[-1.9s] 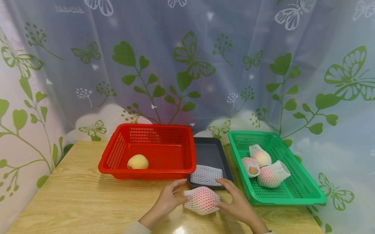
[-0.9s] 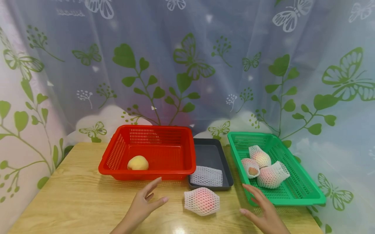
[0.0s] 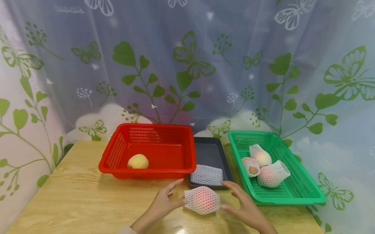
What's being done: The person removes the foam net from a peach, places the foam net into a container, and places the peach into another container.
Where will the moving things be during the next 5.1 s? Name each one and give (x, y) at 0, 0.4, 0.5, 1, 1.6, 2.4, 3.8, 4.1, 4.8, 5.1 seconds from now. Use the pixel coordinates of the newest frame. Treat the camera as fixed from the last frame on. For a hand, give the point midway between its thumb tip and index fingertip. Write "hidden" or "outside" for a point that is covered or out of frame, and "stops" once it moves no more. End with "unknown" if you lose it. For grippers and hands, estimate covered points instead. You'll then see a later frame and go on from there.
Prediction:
pink peach: (203, 200) (202, 199) (202, 199) (203, 198) (203, 198) (210, 190) (206, 190) (204, 190) (199, 189) (199, 189)
white foam net: (202, 200) (202, 200) (202, 200) (203, 199) (202, 198) (208, 190) stops
left hand: (186, 185) (195, 189) (196, 190) (199, 191) (199, 191) (189, 179) (198, 185) stops
right hand: (219, 189) (208, 193) (206, 195) (203, 194) (203, 194) (210, 184) (209, 184) (210, 184) (210, 183) (209, 180)

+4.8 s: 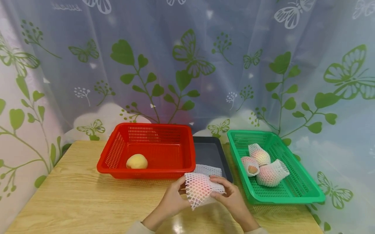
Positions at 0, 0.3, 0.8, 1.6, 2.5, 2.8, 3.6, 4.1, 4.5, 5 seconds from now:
pink peach: (199, 189) (199, 189) (198, 189) (185, 181) (162, 158) (157, 154) (158, 159) (159, 164) stops
white foam net: (203, 189) (204, 190) (204, 190) (211, 182) (220, 159) (216, 154) (206, 158) stops
left hand: (197, 186) (197, 186) (197, 185) (187, 177) (163, 154) (159, 150) (162, 155) (161, 159) stops
right hand: (210, 183) (209, 179) (208, 182) (218, 175) (227, 153) (224, 148) (211, 152) (210, 158) (210, 158) (212, 154)

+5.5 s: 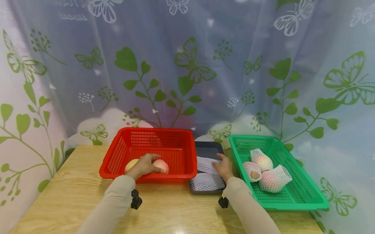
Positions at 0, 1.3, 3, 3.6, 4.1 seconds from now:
left hand: (164, 161) (187, 157) (247, 184) (248, 188) (248, 187)
right hand: (214, 156) (246, 148) (269, 169) (264, 174) (266, 174)

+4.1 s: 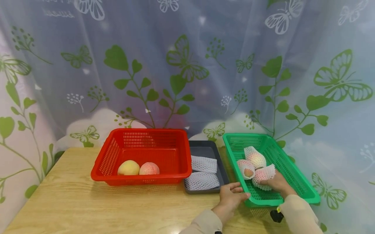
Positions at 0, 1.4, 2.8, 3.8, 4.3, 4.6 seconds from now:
pink peach: (264, 177) (266, 165) (211, 180) (200, 196) (200, 202) (200, 202)
white foam net: (264, 175) (270, 164) (216, 180) (206, 195) (204, 201) (204, 201)
left hand: (243, 185) (233, 174) (207, 174) (197, 188) (198, 195) (197, 195)
right hand: (259, 172) (263, 161) (213, 177) (210, 187) (208, 194) (208, 194)

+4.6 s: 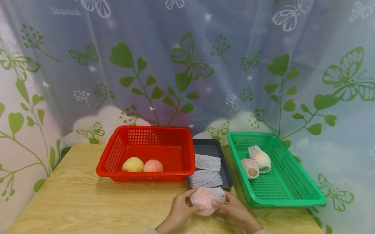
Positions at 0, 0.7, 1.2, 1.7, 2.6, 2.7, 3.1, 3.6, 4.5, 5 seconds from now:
pink peach: (203, 200) (203, 200) (202, 200) (202, 202) (204, 200) (204, 200) (202, 201) (201, 202) (196, 203) (195, 205)
white foam net: (207, 200) (207, 199) (206, 200) (205, 201) (207, 199) (207, 199) (205, 199) (204, 199) (197, 201) (197, 201)
left hand: (201, 193) (199, 192) (198, 192) (198, 193) (199, 193) (199, 193) (195, 194) (194, 195) (193, 193) (189, 188)
right hand: (211, 192) (212, 191) (214, 190) (214, 189) (216, 188) (216, 187) (212, 190) (211, 189) (210, 189) (212, 185)

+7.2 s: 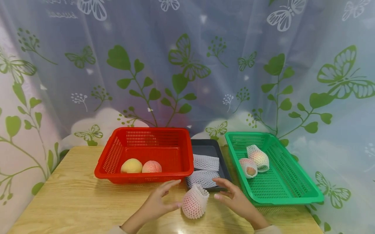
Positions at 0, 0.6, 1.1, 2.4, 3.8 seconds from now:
pink peach: (194, 205) (193, 205) (194, 204) (200, 196) (199, 190)
white foam net: (195, 201) (195, 201) (196, 200) (206, 193) (205, 187)
left hand: (182, 188) (188, 197) (190, 199) (195, 189) (191, 186)
right hand: (213, 183) (200, 194) (198, 194) (206, 187) (207, 182)

